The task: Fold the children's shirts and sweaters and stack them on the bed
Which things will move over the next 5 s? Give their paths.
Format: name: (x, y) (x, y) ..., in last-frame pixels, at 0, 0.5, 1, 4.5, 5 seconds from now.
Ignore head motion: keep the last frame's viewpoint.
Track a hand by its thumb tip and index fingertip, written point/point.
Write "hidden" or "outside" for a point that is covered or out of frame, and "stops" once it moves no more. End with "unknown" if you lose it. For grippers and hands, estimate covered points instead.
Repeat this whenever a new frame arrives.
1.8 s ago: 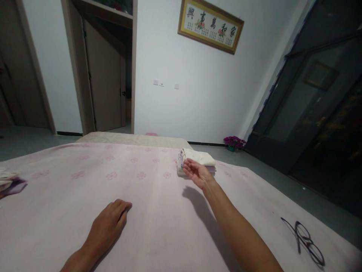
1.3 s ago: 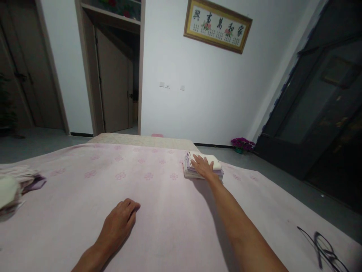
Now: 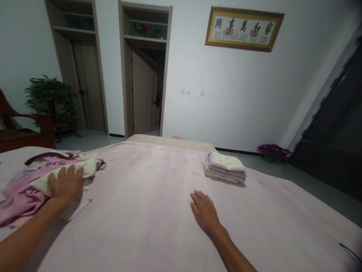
pink shirt with cream sleeves: (38, 185) (60, 175) (155, 205) (163, 215) (159, 214)
left hand: (80, 179)/(82, 172) (120, 160)/(120, 159) (161, 190)/(164, 188) unknown
right hand: (194, 204)/(192, 195) (193, 204)/(191, 195) (200, 198)/(194, 198) (186, 209)/(178, 198) (225, 175)/(221, 175)

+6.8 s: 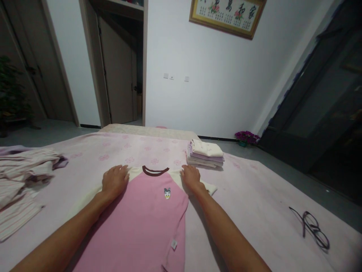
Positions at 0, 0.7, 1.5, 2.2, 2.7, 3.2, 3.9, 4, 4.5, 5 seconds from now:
pink shirt with cream sleeves: (146, 218) (145, 213) (145, 213) (145, 213) (144, 213) (143, 213) (144, 208) (144, 207) (146, 210) (146, 210)
left hand: (127, 173)/(126, 167) (137, 179)/(140, 171) (143, 209)/(147, 194) (87, 174)/(91, 169) unknown
right hand: (183, 172)/(183, 169) (167, 177)/(165, 178) (148, 211)/(148, 195) (155, 208)/(156, 193) (155, 208)/(156, 193) unknown

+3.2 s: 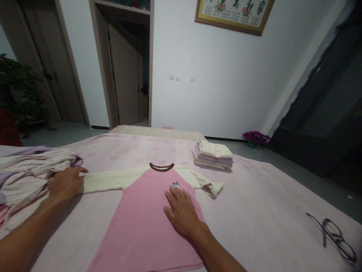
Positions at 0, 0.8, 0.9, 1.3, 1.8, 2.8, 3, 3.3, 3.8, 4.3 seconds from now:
left hand: (84, 172)/(86, 170) (130, 163)/(130, 165) (131, 164)/(131, 163) (118, 178)/(119, 169) (115, 182)/(117, 176) (148, 199)/(149, 186) stops

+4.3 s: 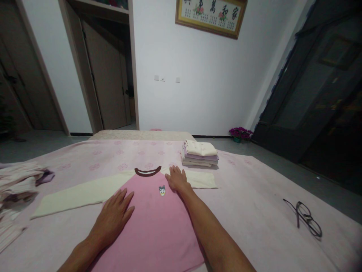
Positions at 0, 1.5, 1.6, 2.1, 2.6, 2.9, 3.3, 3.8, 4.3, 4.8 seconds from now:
left hand: (132, 207)/(132, 193) (131, 206)/(133, 194) (131, 207)/(133, 193) (132, 207)/(133, 194) (129, 200)/(132, 194) (131, 185)/(133, 177) (131, 178)/(129, 171) (120, 183)/(121, 174) unknown
right hand: (166, 174)/(170, 168) (210, 173)/(212, 170) (210, 174)/(213, 170) (189, 179)/(192, 172) (160, 195)/(162, 183) (156, 198)/(160, 185) unknown

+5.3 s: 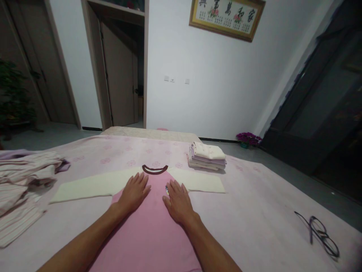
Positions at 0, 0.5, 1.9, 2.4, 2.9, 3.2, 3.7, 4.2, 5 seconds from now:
pink shirt with cream sleeves: (150, 214) (150, 214) (147, 216) (146, 219) (146, 218) (149, 217) (156, 216) (156, 214) (158, 213)
left hand: (149, 187)/(149, 177) (138, 265)/(154, 231) (78, 180)/(76, 177) (128, 207)/(130, 200) (95, 245)/(85, 252) (106, 231)/(101, 238) (141, 207)/(137, 216) (145, 172)/(143, 177) (138, 171)/(137, 174)
right hand: (164, 197)/(167, 184) (165, 197)/(167, 185) (169, 197)/(165, 189) (144, 191)/(148, 186) (150, 180)/(151, 168) (160, 165)/(160, 158) (171, 162)/(167, 153) (130, 231)/(128, 227) (136, 237)/(136, 234)

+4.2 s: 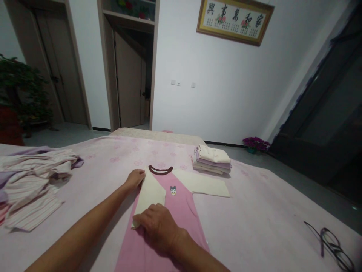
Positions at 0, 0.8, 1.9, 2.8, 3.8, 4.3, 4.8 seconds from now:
left hand: (152, 172)/(149, 177) (145, 171)/(144, 174) (148, 169)/(147, 164) (162, 200)/(163, 188) (170, 188)/(171, 183) (162, 178)/(162, 179) (151, 161)/(152, 161)
right hand: (137, 226)/(135, 222) (143, 233)/(142, 230) (140, 231)/(139, 226) (175, 188)/(169, 191) (199, 174)/(199, 168) (194, 200)/(193, 193) (173, 225)/(170, 209)

